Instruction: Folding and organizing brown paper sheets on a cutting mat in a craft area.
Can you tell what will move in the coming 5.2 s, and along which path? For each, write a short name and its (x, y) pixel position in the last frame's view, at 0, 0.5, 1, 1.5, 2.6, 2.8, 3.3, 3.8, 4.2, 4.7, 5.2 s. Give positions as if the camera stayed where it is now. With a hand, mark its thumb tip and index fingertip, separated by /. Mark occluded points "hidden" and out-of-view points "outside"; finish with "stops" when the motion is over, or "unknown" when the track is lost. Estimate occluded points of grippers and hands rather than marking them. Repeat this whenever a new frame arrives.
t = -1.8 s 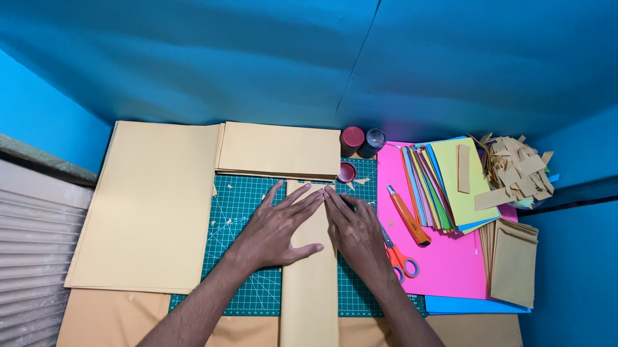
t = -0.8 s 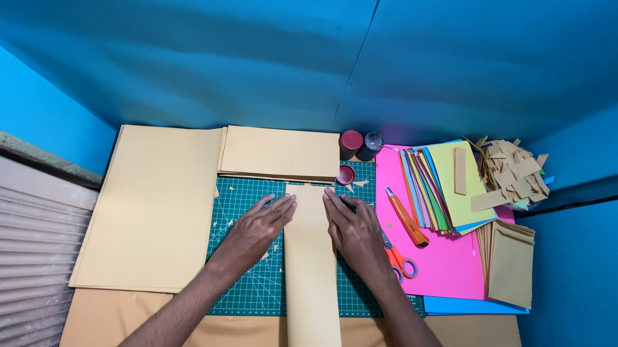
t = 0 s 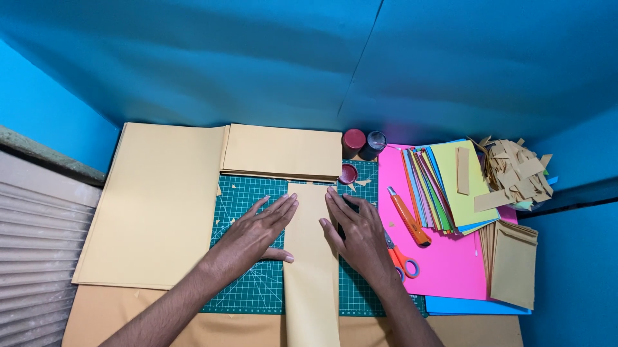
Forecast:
folded brown paper sheet: (312, 267) (313, 268) (311, 267) (311, 267) (312, 265) (312, 264) (312, 265) (312, 265) (310, 265) (308, 262) (314, 242)
left hand: (297, 263)/(299, 210) (292, 287)/(298, 217) (301, 279)/(300, 213) (315, 263)/(312, 208) (293, 291)/(302, 253) (292, 308)/(300, 255) (293, 346)/(300, 258) (298, 289)/(299, 235) (301, 223)/(296, 192) (298, 203)/(285, 173) (305, 180)/(304, 162)
right hand: (322, 219)/(325, 197) (324, 225)/(328, 194) (322, 228)/(330, 192) (322, 225)/(329, 203) (324, 227)/(326, 203) (324, 227)/(326, 204) (324, 228)/(327, 203) (324, 228)/(326, 203) (323, 224)/(323, 207) (321, 223)/(323, 204) (339, 187)/(339, 177)

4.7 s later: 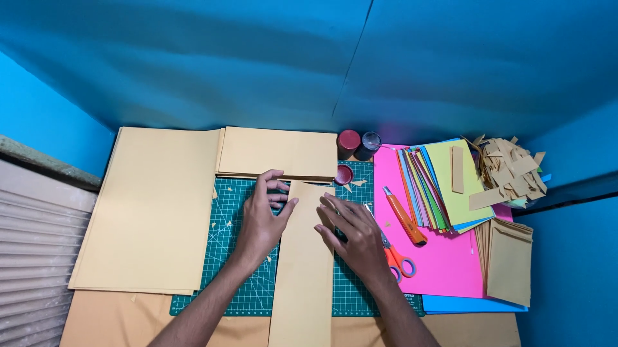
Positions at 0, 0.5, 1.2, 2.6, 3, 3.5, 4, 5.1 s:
folded brown paper sheet: (304, 262) (309, 243) (308, 239) (310, 243) (306, 234) (302, 244) (271, 249) (289, 242)
left hand: (293, 203)/(280, 174) (299, 180)/(298, 163) (295, 171)/(294, 171) (291, 173)/(287, 165) (300, 185)/(296, 176) (311, 220)/(314, 214) (279, 226)/(280, 219) (302, 250)/(314, 221)
right hand: (316, 224)/(318, 205) (333, 187)/(333, 177) (334, 171)/(333, 166) (334, 168)/(330, 168) (351, 159)/(344, 162) (360, 194)/(363, 176) (374, 239)/(378, 222) (337, 253)/(315, 223)

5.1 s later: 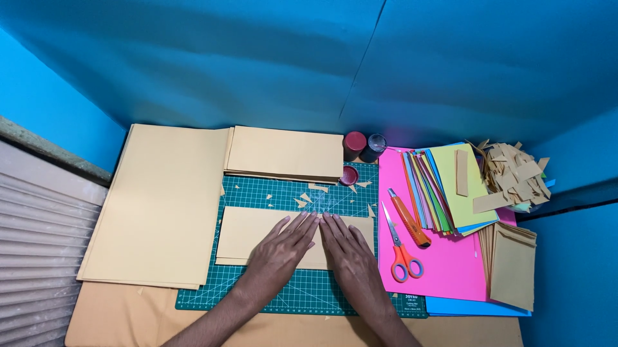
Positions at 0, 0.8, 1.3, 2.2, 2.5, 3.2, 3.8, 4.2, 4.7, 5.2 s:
left hand: (307, 248)/(319, 219) (280, 247)/(247, 205) (282, 246)/(249, 202) (273, 238)/(237, 205) (326, 251)/(347, 219) (269, 238)/(234, 206) (282, 243)/(252, 212) (276, 246)/(239, 209) (311, 253)/(339, 221) (345, 251)/(346, 215)
right hand: (342, 252)/(321, 221) (335, 252)/(355, 217) stops

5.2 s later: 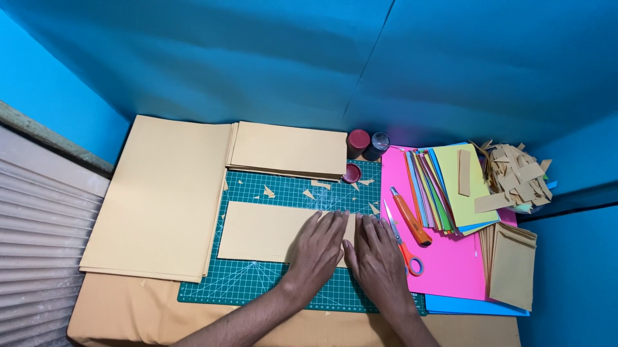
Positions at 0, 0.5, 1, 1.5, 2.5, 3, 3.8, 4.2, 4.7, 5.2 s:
folded brown paper sheet: (295, 235) (299, 235) (298, 235) (301, 230) (312, 248) stops
left hand: (346, 248)/(348, 211) (266, 233)/(243, 201) (320, 247)/(313, 204) (313, 217)/(314, 209) (312, 226)/(312, 222) (300, 221)/(300, 218) (290, 231)/(299, 228) (311, 228)/(316, 226) (313, 234)/(316, 231) (319, 230)/(323, 228)
right hand: (345, 243)/(357, 215) (345, 243)/(358, 217) (345, 248)/(362, 217) (376, 234)/(412, 209) (321, 234)/(316, 228) (324, 225)/(320, 220) (340, 234)/(326, 228) (340, 225)/(334, 215) (354, 229)/(344, 226) (364, 227)/(355, 219)

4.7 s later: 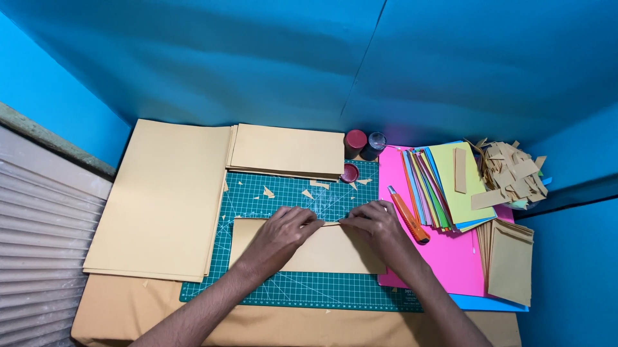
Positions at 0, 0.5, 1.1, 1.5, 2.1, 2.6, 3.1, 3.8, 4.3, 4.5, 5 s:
left hand: (312, 233)/(316, 231) (318, 230)/(322, 228) (334, 230)/(335, 232) (332, 233)/(337, 230) (321, 237)/(339, 223) (321, 238)/(338, 223) (284, 237)/(309, 225) (271, 233)/(292, 217) (252, 233)/(270, 221) (244, 231)/(255, 209) (233, 233)/(255, 221)
right hand: (353, 228)/(342, 225) (363, 226)/(354, 219) (372, 233)/(364, 228) (381, 243)/(366, 234) (380, 260)/(369, 223) (356, 255)/(362, 227) (370, 262)/(356, 222) (321, 248)/(307, 222) stops

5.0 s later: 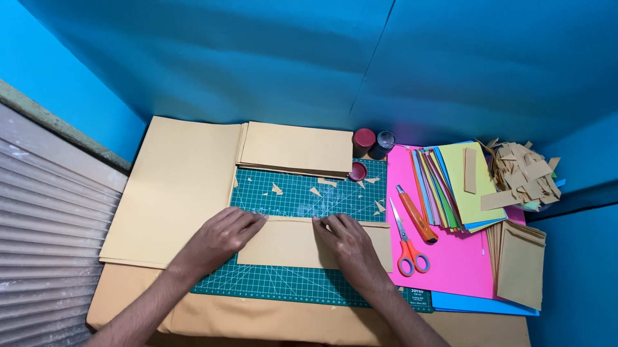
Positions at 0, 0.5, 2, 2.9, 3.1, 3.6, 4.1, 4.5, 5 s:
left hand: (243, 227)/(264, 216) (301, 252)/(295, 215) (312, 250)/(312, 217) (312, 250)/(307, 216) (312, 249)/(308, 216) (313, 252)/(324, 213) (345, 252)/(361, 221) (339, 247)/(346, 220) (334, 249)/(345, 216)
right hand: (329, 246)/(316, 219) (327, 250)/(316, 220) (354, 254)/(335, 221) (363, 242)/(369, 222) (362, 244)/(370, 223) (364, 245)/(371, 223) (366, 244)/(369, 225) (354, 248)/(358, 227) (354, 245)/(362, 228)

